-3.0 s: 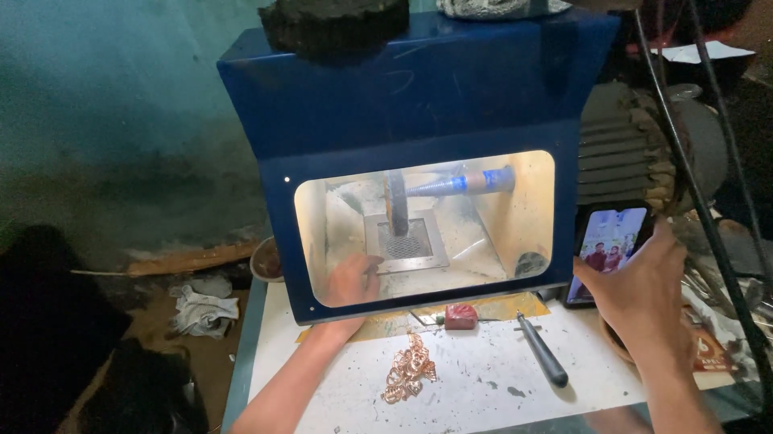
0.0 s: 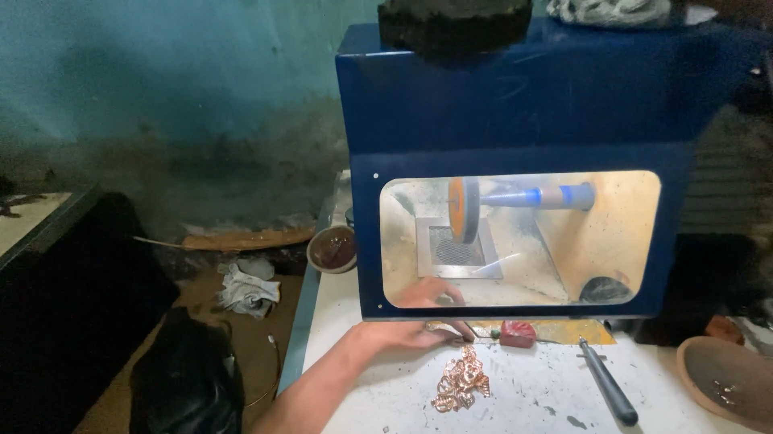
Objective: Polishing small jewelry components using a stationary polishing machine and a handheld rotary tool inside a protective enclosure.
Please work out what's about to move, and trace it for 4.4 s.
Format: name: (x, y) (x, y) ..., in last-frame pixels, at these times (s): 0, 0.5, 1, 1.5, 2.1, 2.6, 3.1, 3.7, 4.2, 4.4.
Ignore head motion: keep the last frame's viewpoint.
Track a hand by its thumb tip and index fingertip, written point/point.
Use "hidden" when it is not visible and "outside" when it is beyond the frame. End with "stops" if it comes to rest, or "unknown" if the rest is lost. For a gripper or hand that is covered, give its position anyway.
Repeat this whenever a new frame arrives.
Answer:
red polishing compound block: (518, 334) (518, 334) (486, 293) (462, 249) (486, 245) hidden hidden hidden hidden hidden
small copper jewelry piece: (470, 351) (472, 343) (449, 305) (443, 280) (447, 277) (455, 278) (456, 263) (463, 249) (458, 245) (456, 248)
left hand: (458, 336)/(467, 335) (460, 334)/(459, 330) (454, 300)/(450, 300) (443, 279)/(445, 279) (445, 277)/(447, 275) (447, 278)/(448, 271) (452, 262)/(449, 252) (454, 243)/(441, 248) stops

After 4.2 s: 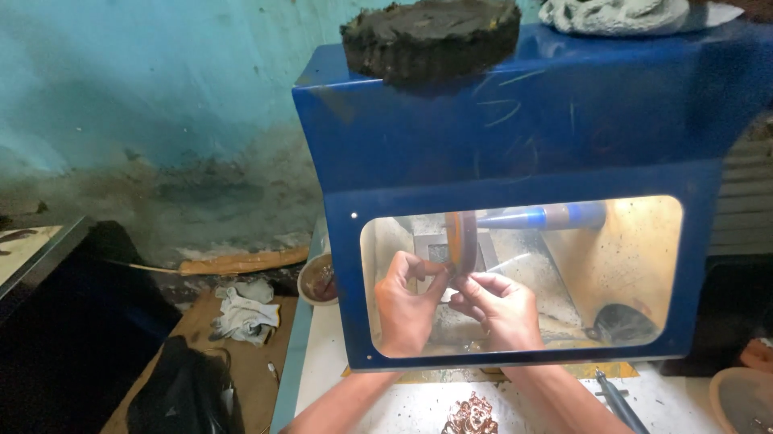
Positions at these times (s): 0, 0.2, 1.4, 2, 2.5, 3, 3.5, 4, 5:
small copper jewelry piece: (454, 274) (452, 277) (451, 277) (460, 274) (455, 274) (451, 271) (463, 291) (456, 275) (458, 278)
left hand: (448, 269)/(434, 275) (448, 268)/(434, 272) (451, 281)/(423, 269) (461, 273)/(434, 261) (455, 269)/(428, 262) (451, 278)/(423, 266) (459, 294)/(436, 256) (461, 282)/(433, 259) (456, 282)/(431, 243)
right hand: (459, 278)/(460, 282) (459, 279)/(458, 283) (451, 286)/(452, 279) (459, 278)/(452, 275) (454, 277)/(453, 277) (452, 279)/(450, 280) (463, 294)/(459, 285) (461, 276)/(457, 274) (462, 282)/(458, 277)

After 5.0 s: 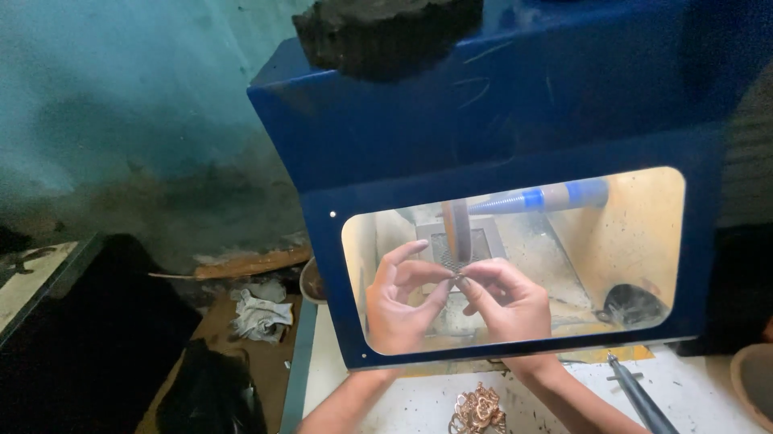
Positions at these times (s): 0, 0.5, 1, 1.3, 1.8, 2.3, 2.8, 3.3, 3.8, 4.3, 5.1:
left hand: (454, 281)/(426, 242) (460, 277)/(431, 247) (452, 278)/(426, 248) (460, 282)/(432, 247) (467, 277)/(438, 253) (460, 278)/(432, 249) (458, 276)/(430, 250) (464, 282)/(432, 244) (455, 274)/(428, 240) stops
right hand: (461, 280)/(458, 274) (463, 272)/(464, 267) (455, 271)/(457, 269) (463, 282)/(460, 276) (470, 275)/(466, 278) (468, 272)/(463, 272) (464, 270)/(461, 270) (465, 283)/(462, 277) (463, 269)/(462, 270) (452, 265)/(455, 275) (464, 273)/(460, 275)

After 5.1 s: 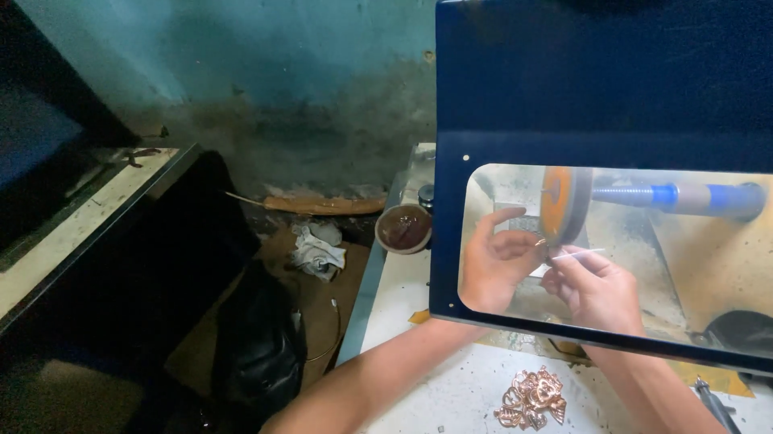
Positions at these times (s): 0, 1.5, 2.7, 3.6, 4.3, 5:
small copper jewelry piece: (545, 245) (550, 267) (546, 277) (553, 275) (539, 263) hidden
dark tubular finger guard: hidden hidden (604, 386) (647, 425) (558, 263) (575, 260)
left hand: (552, 248)/(525, 211) (546, 266)/(547, 257) (542, 264)/(548, 263) (542, 265)/(547, 261) (539, 263)/(541, 248) (552, 252)/(554, 249)
right hand: (554, 255)/(548, 257) (549, 269)/(544, 263) (620, 406)/(598, 361) outside (531, 278)/(527, 276) (557, 266)/(552, 273)

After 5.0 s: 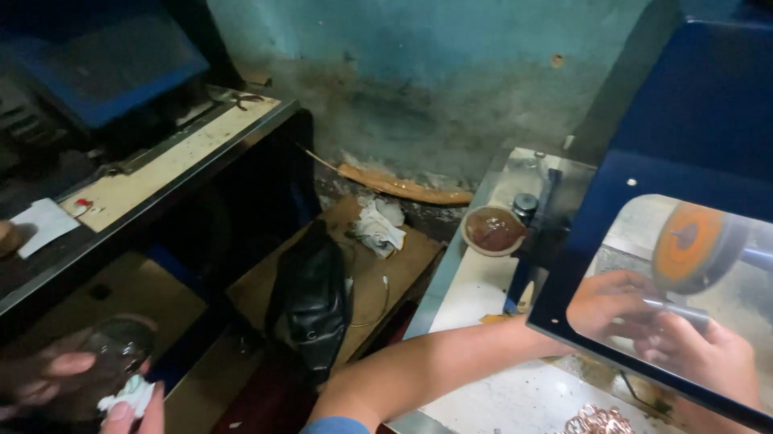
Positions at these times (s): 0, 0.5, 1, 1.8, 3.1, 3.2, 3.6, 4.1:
small copper jewelry piece: hidden hidden hidden (647, 296) (669, 323) (668, 324) (669, 324) (669, 342)
dark tubular finger guard: (684, 315) (691, 314) (691, 304) (696, 305) (694, 327) (696, 331) (691, 331) (717, 345)
left hand: (663, 300)/(662, 297) (661, 300)/(665, 301) (656, 297)/(646, 284) (662, 298)/(649, 280) (673, 327)/(674, 298) (675, 326)/(684, 307) (677, 323)/(672, 317) (678, 339)/(672, 346)
right hand: (661, 316)/(650, 321) (664, 310)/(653, 310) (664, 299)/(656, 302) (668, 294)/(667, 304) (674, 327)/(657, 344) (671, 329)/(657, 350) (660, 327)/(647, 334) (672, 350)/(685, 326)

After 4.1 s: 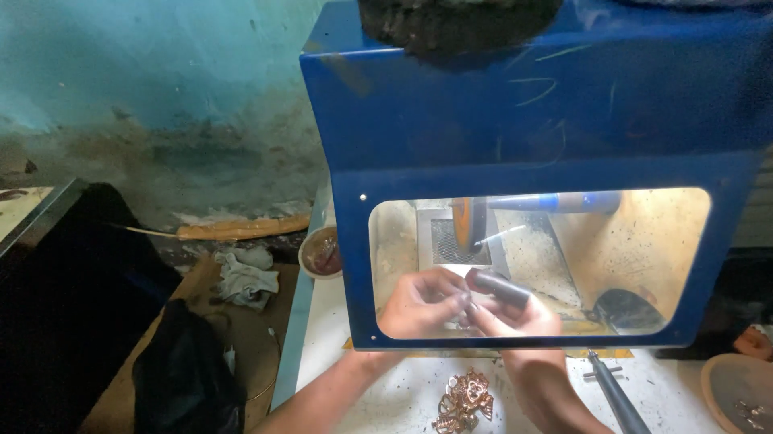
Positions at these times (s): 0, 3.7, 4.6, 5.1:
small copper jewelry piece: (467, 301) outside (459, 281) (460, 265)
dark tubular finger guard: (498, 287) (490, 429) (479, 288) (484, 267)
left hand: (470, 297)/(469, 304) outside (457, 289)/(438, 268) (454, 264)/(429, 238)
right hand: (468, 309)/(479, 278) outside/(464, 416) (461, 291)/(458, 312) (462, 268)/(460, 287)

